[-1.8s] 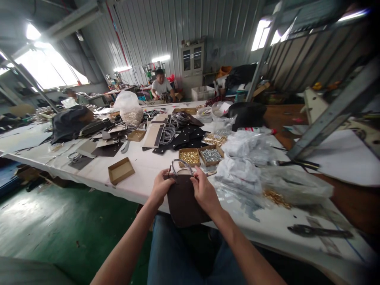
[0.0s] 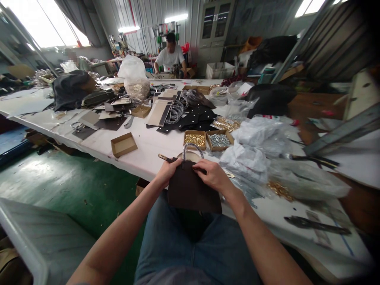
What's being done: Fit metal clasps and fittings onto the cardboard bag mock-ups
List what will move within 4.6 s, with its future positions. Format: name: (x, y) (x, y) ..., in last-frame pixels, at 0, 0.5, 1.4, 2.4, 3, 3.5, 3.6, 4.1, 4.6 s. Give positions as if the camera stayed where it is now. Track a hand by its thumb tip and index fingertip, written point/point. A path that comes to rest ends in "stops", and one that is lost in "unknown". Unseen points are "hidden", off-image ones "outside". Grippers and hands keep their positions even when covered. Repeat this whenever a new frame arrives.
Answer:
right hand: (197, 169)/(192, 169) (195, 170)/(193, 174) (192, 172)/(193, 176) (194, 172)/(191, 175) (194, 174)/(195, 178) (195, 174)/(195, 178) (195, 174)/(195, 177) (195, 175)/(195, 179) (195, 170)/(199, 170)

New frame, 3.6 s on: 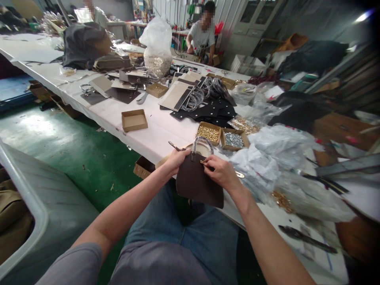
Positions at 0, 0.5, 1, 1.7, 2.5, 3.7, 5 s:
left hand: (194, 151)/(191, 153) (195, 150)/(192, 152) (195, 150)/(192, 155) (195, 153)/(194, 159) (189, 149)/(193, 152) (188, 153)/(192, 161) (193, 163)/(195, 165)
right hand: (206, 166)/(205, 169) (206, 167)/(205, 171) (210, 162)/(213, 164) (208, 172)/(218, 170) (208, 163)/(208, 161) (204, 169)/(206, 173) (209, 171)/(211, 163)

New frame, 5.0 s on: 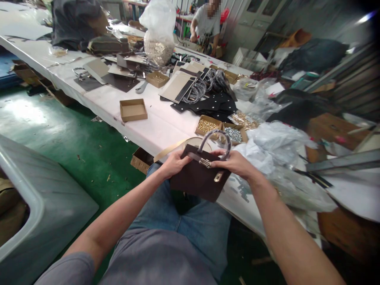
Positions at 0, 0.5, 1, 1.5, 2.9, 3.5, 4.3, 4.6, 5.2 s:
brown and beige bag panel with handle and gold clasp: (199, 174) (198, 175) (198, 183) (198, 169) (182, 172) stops
left hand: (196, 155)/(197, 157) (197, 157)/(188, 166) (198, 156)/(194, 167) (185, 158)/(190, 154) (171, 161)/(176, 162) stops
right hand: (211, 163)/(213, 156) (209, 171)/(207, 167) (208, 175)/(206, 171) (215, 163)/(214, 160) (196, 161)/(193, 162) (194, 159)/(194, 164) (195, 160)/(195, 164) (195, 160)/(195, 163) (192, 160)/(194, 166)

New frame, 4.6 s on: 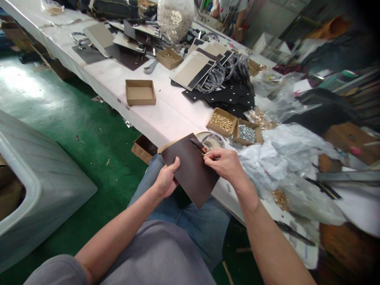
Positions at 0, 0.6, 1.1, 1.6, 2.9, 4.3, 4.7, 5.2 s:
brown and beige bag panel with handle and gold clasp: (191, 168) (189, 168) (189, 167) (207, 170) (297, 268) (245, 243) (243, 228) (231, 218)
left hand: (180, 157)/(183, 157) (180, 158)/(183, 158) (178, 159)/(181, 158) (197, 171)/(199, 164) outside/(309, 258) (219, 193)/(206, 179) (214, 179)/(195, 174) (217, 199)/(199, 189)
right hand: (207, 157)/(206, 161) (203, 158)/(204, 164) (209, 158)/(212, 154) (231, 166)/(233, 154) unknown

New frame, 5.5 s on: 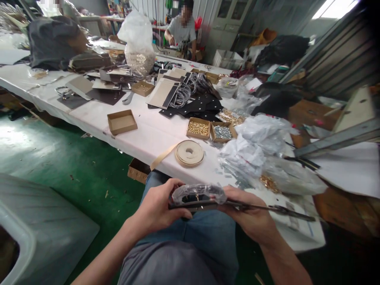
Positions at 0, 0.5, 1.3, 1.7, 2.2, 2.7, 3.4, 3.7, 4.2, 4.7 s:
brown and beige bag panel with handle and gold clasp: (208, 207) (199, 194) (191, 163) (191, 163) (190, 165) (191, 164) (190, 166) (191, 165) (190, 164) (188, 164)
small metal backing plate: hidden hidden hidden hidden hidden hidden hidden hidden (293, 174) (307, 167)
left hand: (192, 214)/(186, 189) (182, 181)/(175, 186) (180, 145)/(174, 146) (181, 145)/(174, 145) (184, 146)/(184, 145) (188, 150)/(186, 148) (187, 149)/(185, 148) (186, 149)/(186, 149) (185, 150)/(185, 149) (183, 150)/(184, 149)
right hand: (218, 206)/(215, 196) (212, 178)/(215, 173) (199, 148)/(205, 146) (199, 148)/(204, 145) (200, 149)/(208, 142) (203, 149)/(217, 141) (311, 169)/(303, 167) (294, 172)/(296, 177) (305, 173)/(302, 176) (312, 166)/(306, 172)

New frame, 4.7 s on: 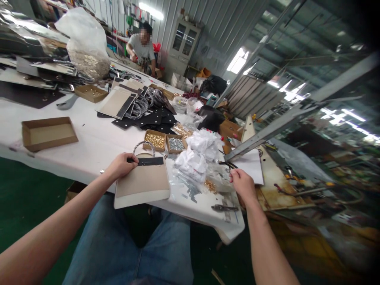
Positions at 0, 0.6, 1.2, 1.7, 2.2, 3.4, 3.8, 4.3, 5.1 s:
small metal backing plate: (230, 170) (144, 161) (145, 161) (143, 162) (141, 161) stops
right hand: (233, 170)/(230, 174) (144, 159)/(147, 164) (146, 158)/(147, 162) (145, 160)/(145, 163) (143, 158)/(145, 161) (139, 162)/(138, 163) (143, 162)/(144, 162) (142, 162)/(142, 162) (147, 165)/(140, 166)

